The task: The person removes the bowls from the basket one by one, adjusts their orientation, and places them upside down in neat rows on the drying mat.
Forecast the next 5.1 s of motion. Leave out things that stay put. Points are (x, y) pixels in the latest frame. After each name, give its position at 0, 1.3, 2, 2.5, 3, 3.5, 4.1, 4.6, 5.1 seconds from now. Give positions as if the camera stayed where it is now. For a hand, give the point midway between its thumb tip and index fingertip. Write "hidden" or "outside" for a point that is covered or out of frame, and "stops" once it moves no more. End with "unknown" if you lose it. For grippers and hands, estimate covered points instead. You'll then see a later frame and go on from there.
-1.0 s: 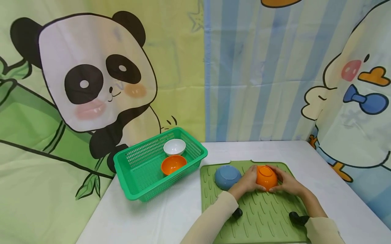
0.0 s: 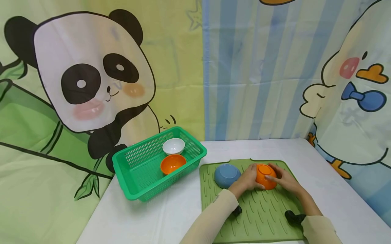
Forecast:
left hand: (261, 176) (192, 118) (161, 138) (164, 143) (167, 145) (166, 145) (165, 147) stops

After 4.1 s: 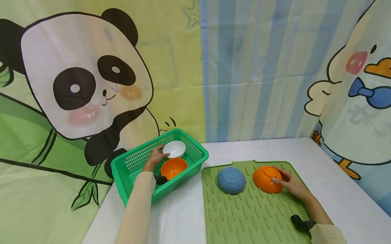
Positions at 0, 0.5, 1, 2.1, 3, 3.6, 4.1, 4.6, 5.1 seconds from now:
white bowl: (175, 149) (175, 150) (175, 150) (174, 147) (195, 153) (213, 168) (219, 169) (226, 176) (225, 176)
left hand: (165, 150) (165, 151) (164, 151) (161, 146) (182, 149) (200, 161) (206, 162) (213, 166) (213, 166)

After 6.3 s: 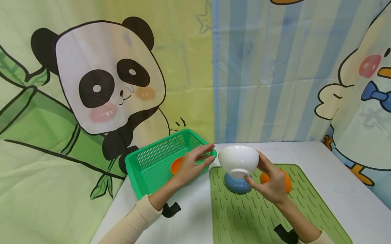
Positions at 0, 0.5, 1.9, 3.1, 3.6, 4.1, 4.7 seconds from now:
white bowl: (239, 161) (232, 182) (232, 201) (246, 217) (245, 219) stops
left hand: (214, 152) (221, 182) (227, 200) (242, 216) (241, 217) stops
right hand: (248, 164) (242, 175) (237, 189) (250, 205) (249, 209) stops

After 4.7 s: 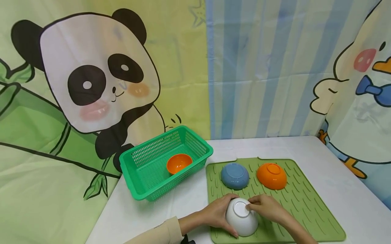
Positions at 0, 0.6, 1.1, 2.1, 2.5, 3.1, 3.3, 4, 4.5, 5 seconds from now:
left hand: (237, 216) (238, 216) (238, 216) (180, 135) (169, 143) (171, 155) (172, 158) (171, 160) (171, 159) (169, 154)

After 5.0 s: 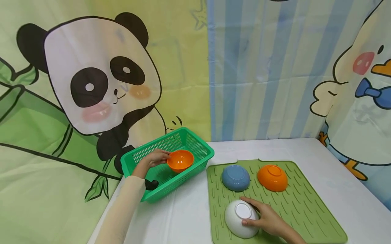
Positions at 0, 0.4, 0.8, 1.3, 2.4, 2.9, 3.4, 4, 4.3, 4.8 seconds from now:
orange bowl: (180, 161) (188, 156) (214, 170) (225, 183) (230, 190) (230, 188) (237, 182) (232, 199) (231, 208) (232, 211)
left hand: (170, 156) (176, 151) (202, 160) (214, 170) (219, 175) (218, 172) (214, 163) (219, 192) (224, 205) (227, 209)
right hand: (241, 211) (241, 210) (241, 210) (247, 197) unknown

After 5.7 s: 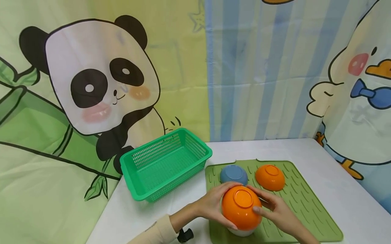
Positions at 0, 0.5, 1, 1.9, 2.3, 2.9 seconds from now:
orange bowl: (242, 208) (284, 217) (291, 217) (286, 217) (286, 217) hidden
left hand: (238, 207) (280, 216) (289, 216) (283, 218) (283, 219) unknown
right hand: (250, 197) (290, 203) (294, 203) (287, 205) (288, 206) unknown

